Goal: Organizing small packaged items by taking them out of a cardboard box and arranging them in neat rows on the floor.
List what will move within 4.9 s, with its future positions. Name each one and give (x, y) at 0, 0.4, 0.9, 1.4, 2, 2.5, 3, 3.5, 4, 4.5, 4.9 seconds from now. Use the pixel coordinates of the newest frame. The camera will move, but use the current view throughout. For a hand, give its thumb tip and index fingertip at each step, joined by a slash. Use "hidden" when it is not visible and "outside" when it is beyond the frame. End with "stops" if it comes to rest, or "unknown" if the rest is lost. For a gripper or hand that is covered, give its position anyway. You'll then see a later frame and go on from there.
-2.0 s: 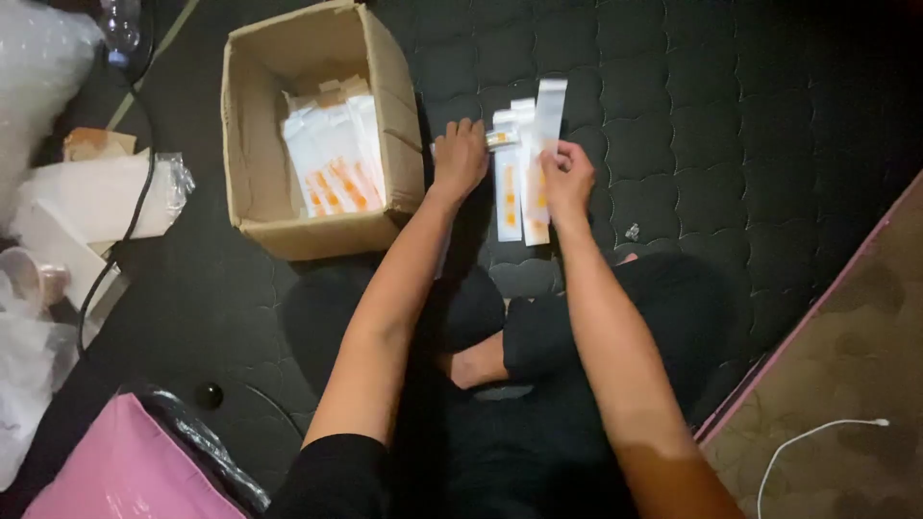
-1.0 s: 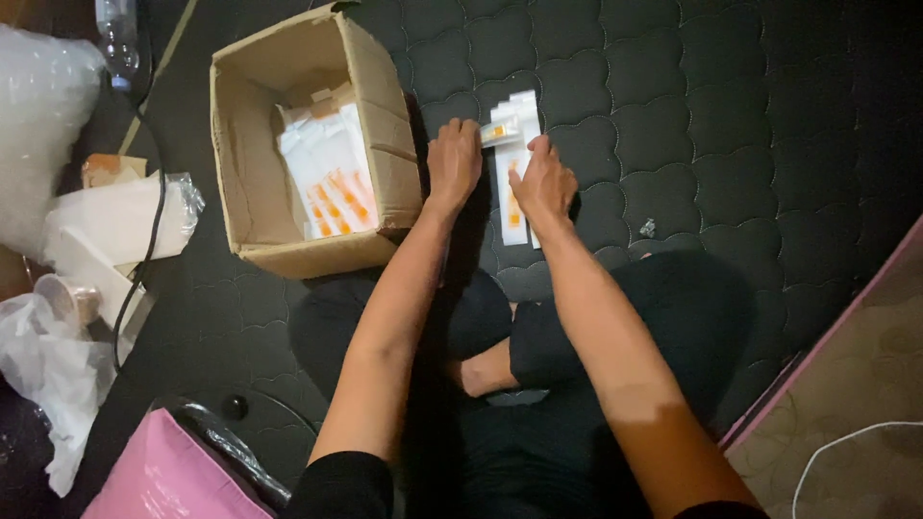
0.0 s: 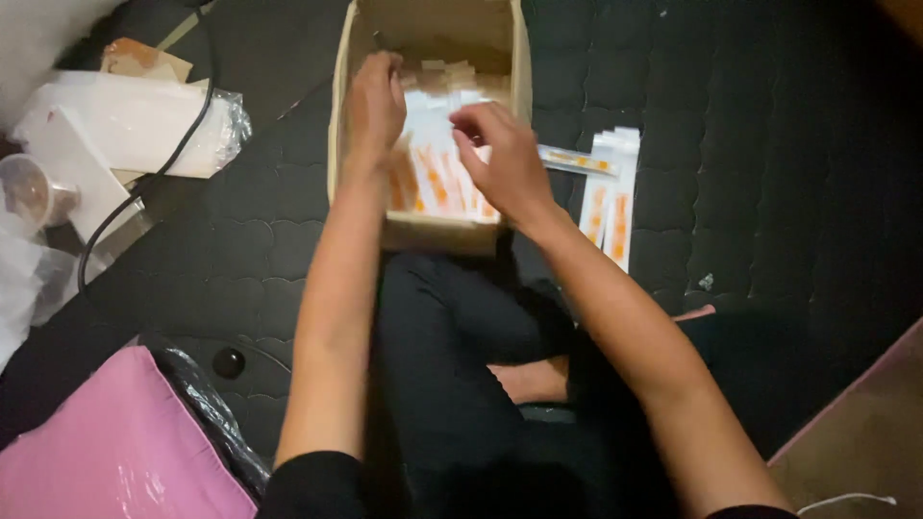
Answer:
translucent plastic sleeve with orange print: hidden (429, 163) (438, 157) (551, 213) (588, 269) (596, 260) (592, 258) (597, 255) (597, 286) (589, 256) (586, 255)
left hand: (394, 74)/(399, 62) (388, 82)/(396, 51) (429, 99)/(427, 82) (510, 214)/(512, 202) (540, 255)/(535, 250) (539, 251)/(534, 246) (543, 246)/(538, 244) (536, 246)/(533, 243) (588, 249)/(591, 237) (608, 196)/(606, 194) (607, 178)/(604, 175)
right hand: (458, 137)/(455, 120) (422, 144)/(441, 138) (438, 122)/(434, 127) (572, 221)/(574, 213) (623, 282)/(625, 274) (671, 272)/(668, 260) (670, 266)/(667, 255) (671, 262)/(668, 250) (607, 247)/(614, 231) (584, 268)/(593, 255) (573, 312)/(575, 303)

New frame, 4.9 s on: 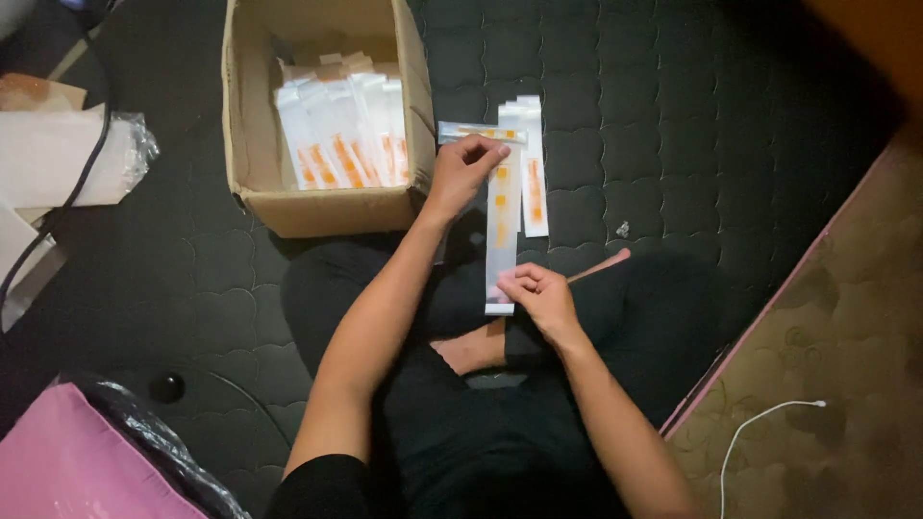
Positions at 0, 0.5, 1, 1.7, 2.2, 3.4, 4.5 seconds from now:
translucent plastic sleeve with orange print: (502, 228) (501, 227) (498, 225) (559, 223) (544, 225) (529, 217) (561, 218)
left hand: (504, 151)/(503, 149) (509, 152)/(506, 151) (507, 148)/(501, 149) (469, 209)/(466, 204) (463, 221)/(459, 217) (449, 219)/(444, 214) (516, 251)/(507, 223)
right hand: (501, 285)/(503, 276) (499, 283)/(499, 276) (496, 281)/(497, 273) (610, 234)/(615, 236) (522, 224)/(529, 220) (586, 217)/(593, 213) (572, 180)/(577, 175)

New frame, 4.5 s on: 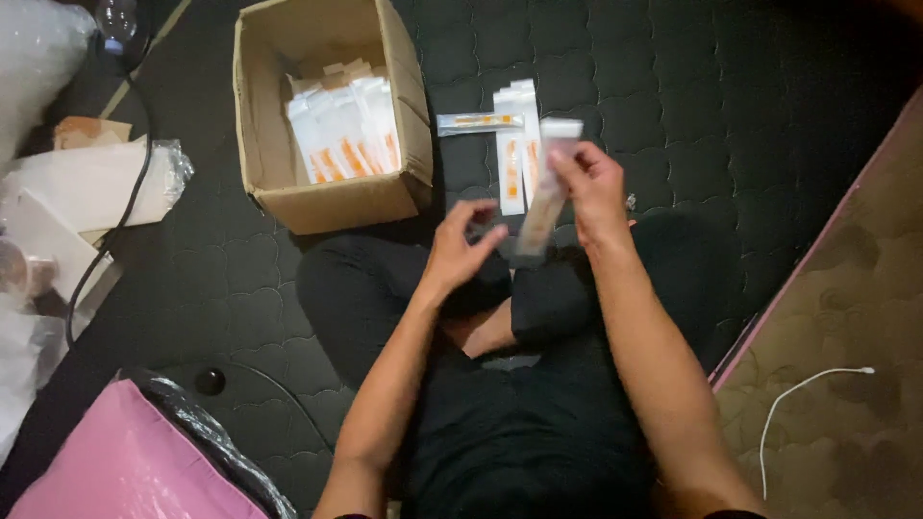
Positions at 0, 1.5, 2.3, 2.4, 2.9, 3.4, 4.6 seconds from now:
translucent plastic sleeve with orange print: (547, 193) (497, 190) (528, 216) (532, 219) (502, 216) (506, 230) (547, 208)
left hand: (507, 231)/(497, 205) (482, 122)/(482, 130) (500, 218)/(504, 206) (506, 187)/(506, 172) (506, 157)/(503, 157) (499, 157)/(497, 156) (464, 187)/(459, 185)
right hand: (552, 155)/(558, 150) (510, 273)/(503, 274) (532, 197)/(524, 198) (554, 175)/(517, 186) (516, 213)/(495, 225) (523, 283)/(504, 295) (609, 228)/(653, 214)

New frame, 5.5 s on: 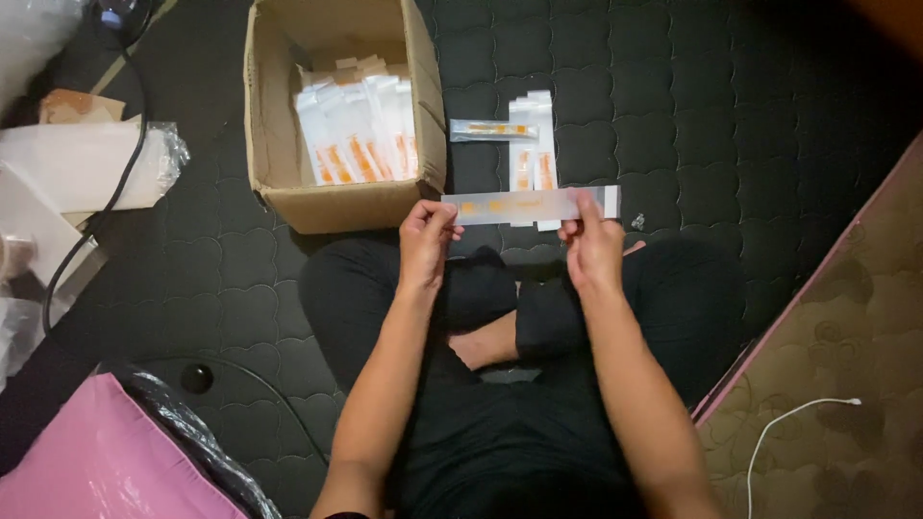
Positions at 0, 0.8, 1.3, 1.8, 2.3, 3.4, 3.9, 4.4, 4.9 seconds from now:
translucent plastic sleeve with orange print: (531, 206) (534, 211) (551, 202) (515, 224) (506, 226) (504, 227) (564, 219) (517, 218) (520, 217)
left hand: (453, 209)/(451, 211) (463, 214)/(458, 217) (477, 237)/(479, 231) (519, 206)/(519, 211) (512, 157)/(503, 180) (508, 160)/(504, 179) (508, 225)/(509, 223) (451, 222)/(452, 223) (458, 217)/(459, 216)
right hand: (582, 194)/(570, 194) (585, 199)/(575, 196) (592, 188)/(590, 188) (510, 221)/(514, 226) (508, 276)/(507, 267) (510, 303)/(508, 295) (552, 233)/(529, 226) (561, 202)/(547, 213) (595, 200)/(581, 212)

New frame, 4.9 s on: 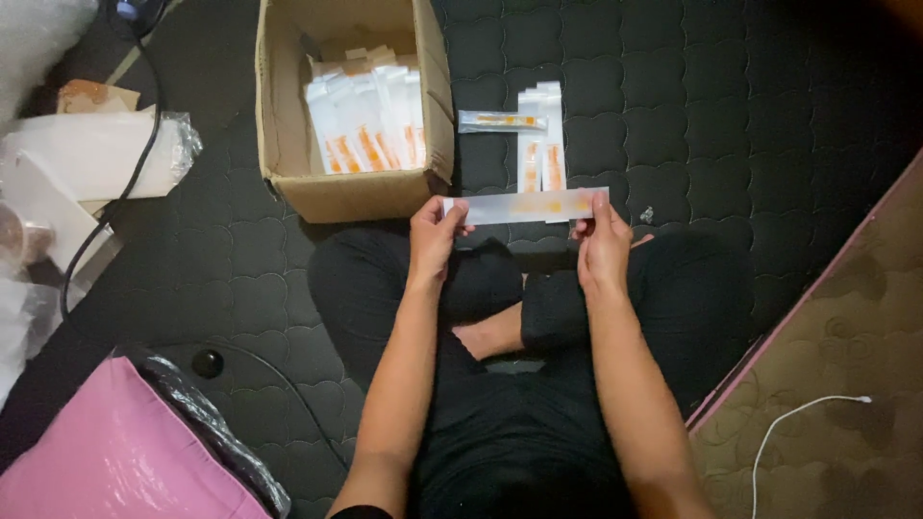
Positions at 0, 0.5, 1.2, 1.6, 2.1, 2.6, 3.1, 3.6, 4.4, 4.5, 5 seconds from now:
narrow plastic-wrapped bar with orange print: (502, 123) (502, 123) (502, 123) (502, 123) (502, 123) (502, 123) (507, 114) (484, 96) (509, 110) (509, 111) (503, 121)
translucent plastic sleeve with orange print: (526, 208) (529, 208) (527, 217) (527, 209) (515, 202) (519, 199) (556, 123) (532, 150) (536, 158) stops
left hand: (464, 207)/(465, 206) (466, 206)/(466, 206) (499, 214)/(499, 202) (533, 181)/(536, 194) (516, 130)/(514, 156) (512, 133)/(517, 144) (514, 116)/(507, 93) (476, 105)/(474, 95) (501, 105)/(501, 108) (500, 103)/(501, 110) (503, 109)/(502, 116)
right hand: (602, 191)/(588, 203) (601, 193)/(592, 189) (520, 227)/(519, 223) (523, 222)/(517, 221) (518, 268)/(510, 263) (510, 258)/(512, 246) (560, 143)/(566, 121) (538, 149)/(545, 125) (536, 169)/(548, 142) stops

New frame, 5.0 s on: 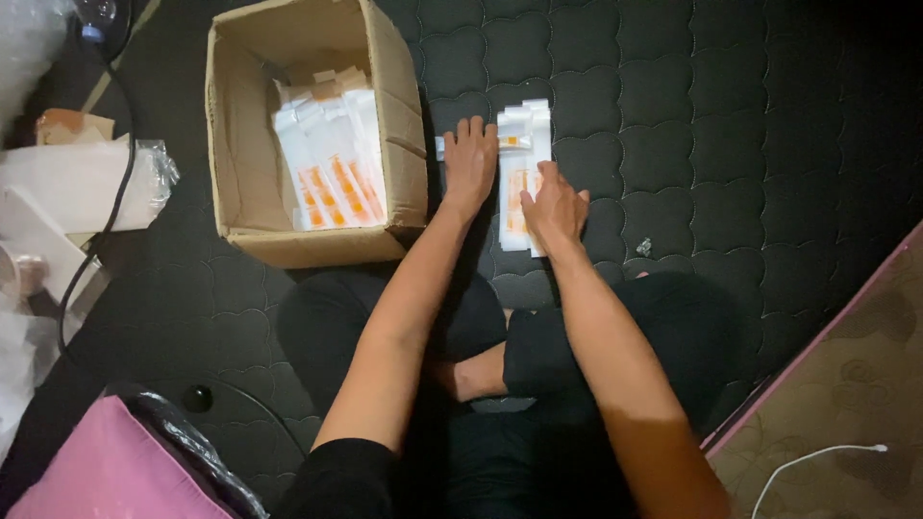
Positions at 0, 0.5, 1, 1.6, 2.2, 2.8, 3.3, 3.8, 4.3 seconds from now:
translucent plastic sleeve with orange print: hidden hidden (336, 183) (353, 167) (350, 190) (494, 250) (501, 247) (502, 245) (535, 262)
left hand: (488, 133)/(487, 141) (433, 123)/(431, 98) (272, 93)/(266, 67) (274, 102)/(271, 74) (319, 175)/(324, 171) (437, 242)/(434, 248) (441, 243)/(438, 244) (440, 243)/(438, 244) (506, 285)/(500, 248)
right hand: (526, 194)/(540, 168) (519, 178)/(528, 156) (320, 153)/(327, 156) (364, 136)/(370, 137) (337, 186)/(343, 184) (542, 261)/(541, 251) (579, 246)/(583, 236) (579, 244)/(580, 236) (532, 219)/(536, 213)

